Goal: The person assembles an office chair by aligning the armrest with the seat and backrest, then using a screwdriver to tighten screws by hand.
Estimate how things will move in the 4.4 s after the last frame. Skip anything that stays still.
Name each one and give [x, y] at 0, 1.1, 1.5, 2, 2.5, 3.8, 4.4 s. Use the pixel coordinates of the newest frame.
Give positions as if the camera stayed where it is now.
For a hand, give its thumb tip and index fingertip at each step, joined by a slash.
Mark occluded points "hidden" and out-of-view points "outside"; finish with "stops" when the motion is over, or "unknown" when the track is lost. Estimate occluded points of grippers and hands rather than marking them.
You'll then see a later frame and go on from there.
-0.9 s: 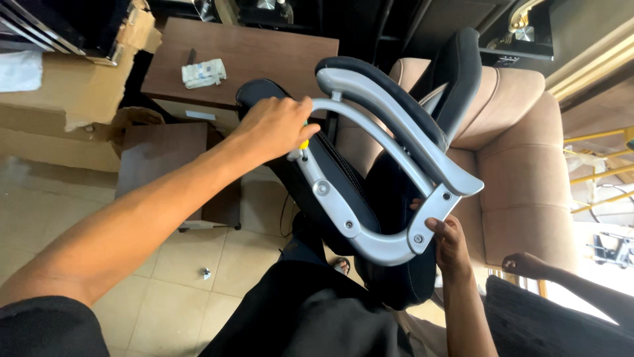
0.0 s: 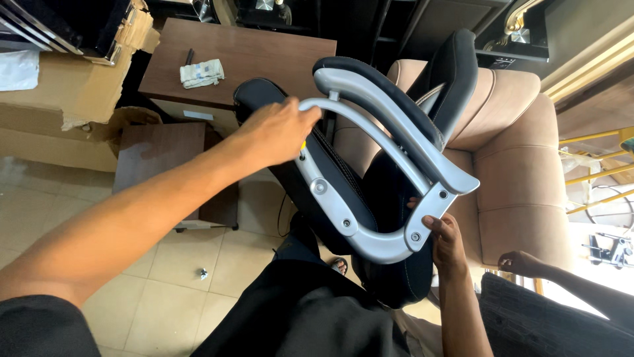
left hand: [306, 130]/[304, 121] [309, 133]/[301, 120] [306, 131]/[293, 128] [311, 146]/[322, 133] [297, 138]/[296, 115] [314, 126]/[312, 112] [312, 117]/[302, 111]

